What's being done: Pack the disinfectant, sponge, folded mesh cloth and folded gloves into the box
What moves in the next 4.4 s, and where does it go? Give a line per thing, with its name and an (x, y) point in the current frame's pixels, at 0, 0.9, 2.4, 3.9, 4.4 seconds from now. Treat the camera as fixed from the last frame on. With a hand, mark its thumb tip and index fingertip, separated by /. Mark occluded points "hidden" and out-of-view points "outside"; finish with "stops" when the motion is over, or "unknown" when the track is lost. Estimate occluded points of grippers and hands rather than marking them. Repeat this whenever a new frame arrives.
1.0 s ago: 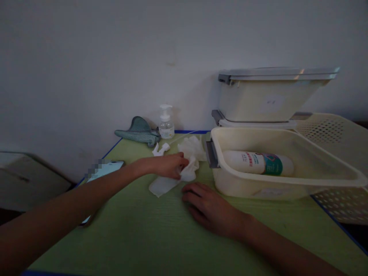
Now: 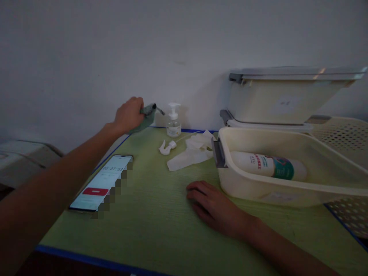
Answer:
teal mesh cloth: (145, 119) (179, 213) (175, 191) hidden hidden
left hand: (142, 113)/(143, 110) (196, 179)/(196, 177) (167, 151)/(169, 152) unknown
right hand: (194, 203)/(187, 202) (194, 206)/(186, 207) (194, 203)/(194, 194) (225, 110)/(230, 115) (246, 175)/(249, 187)

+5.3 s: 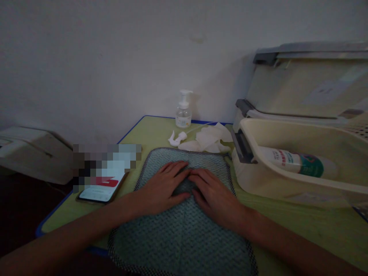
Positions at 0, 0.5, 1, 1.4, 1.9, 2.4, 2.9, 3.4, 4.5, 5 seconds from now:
teal mesh cloth: (183, 211) (183, 203) (183, 206) (183, 204) (184, 201) (184, 184) (185, 200) (187, 203) hidden hidden
right hand: (193, 189)/(184, 182) (191, 181)/(194, 161) (189, 187)/(189, 164) (189, 210)/(188, 174) (206, 215)/(201, 181) (188, 263)/(182, 200) outside/(192, 222) (232, 261)/(201, 240) unknown

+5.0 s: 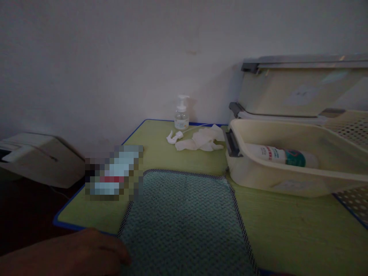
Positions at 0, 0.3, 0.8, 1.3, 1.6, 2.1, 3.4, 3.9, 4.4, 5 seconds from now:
teal mesh cloth: hidden (185, 217) (185, 202) (186, 201) (186, 201) (185, 200) stops

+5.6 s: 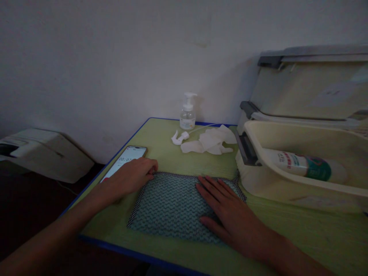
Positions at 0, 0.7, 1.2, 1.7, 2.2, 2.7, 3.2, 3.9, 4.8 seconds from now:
teal mesh cloth: (186, 207) (187, 208) (187, 207) (189, 208) (190, 210) (189, 209) (189, 210) (195, 211) (194, 212)
left hand: (149, 175)/(153, 175) (157, 173)/(156, 176) (159, 172)/(159, 179) (159, 174)/(159, 180) (155, 176)/(159, 180) (157, 172)/(158, 178) (155, 172)/(162, 173) (178, 205)/(176, 173) unknown
right hand: (201, 217)/(195, 186) (201, 217)/(195, 187) (204, 217)/(195, 188) (198, 240)/(196, 245) (202, 250)/(201, 260) (199, 238)/(199, 248) (213, 204)/(203, 201) (228, 187)/(210, 174) (222, 181)/(215, 184)

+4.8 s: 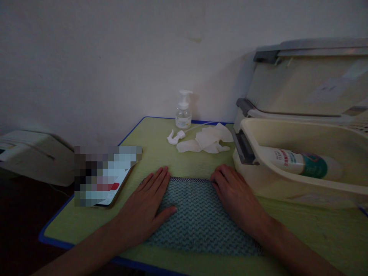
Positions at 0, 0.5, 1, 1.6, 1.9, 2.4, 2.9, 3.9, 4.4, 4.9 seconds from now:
teal mesh cloth: (191, 213) (190, 213) (189, 213) (188, 212) (187, 213) (188, 213) (188, 212) (188, 211) (184, 192) (187, 192)
right hand: (218, 180)/(212, 183) (226, 184)/(214, 187) (229, 185)/(215, 188) (232, 186)/(214, 185) (231, 186)/(214, 184) (225, 184)/(213, 183) (200, 207)/(187, 189) (198, 232)/(191, 193) (190, 210)/(188, 178) (198, 211)/(194, 179)

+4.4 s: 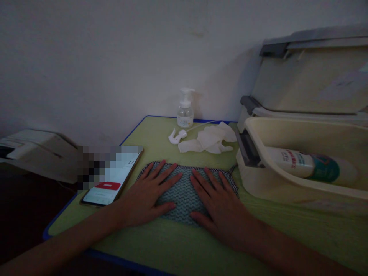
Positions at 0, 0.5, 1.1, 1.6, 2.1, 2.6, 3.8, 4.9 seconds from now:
teal mesh cloth: (186, 193) (188, 193) (192, 195) (190, 195) (190, 195) (193, 197) (190, 193) (188, 195)
right hand: (191, 211)/(190, 178) (199, 213)/(195, 180) (199, 208)/(202, 176) stops

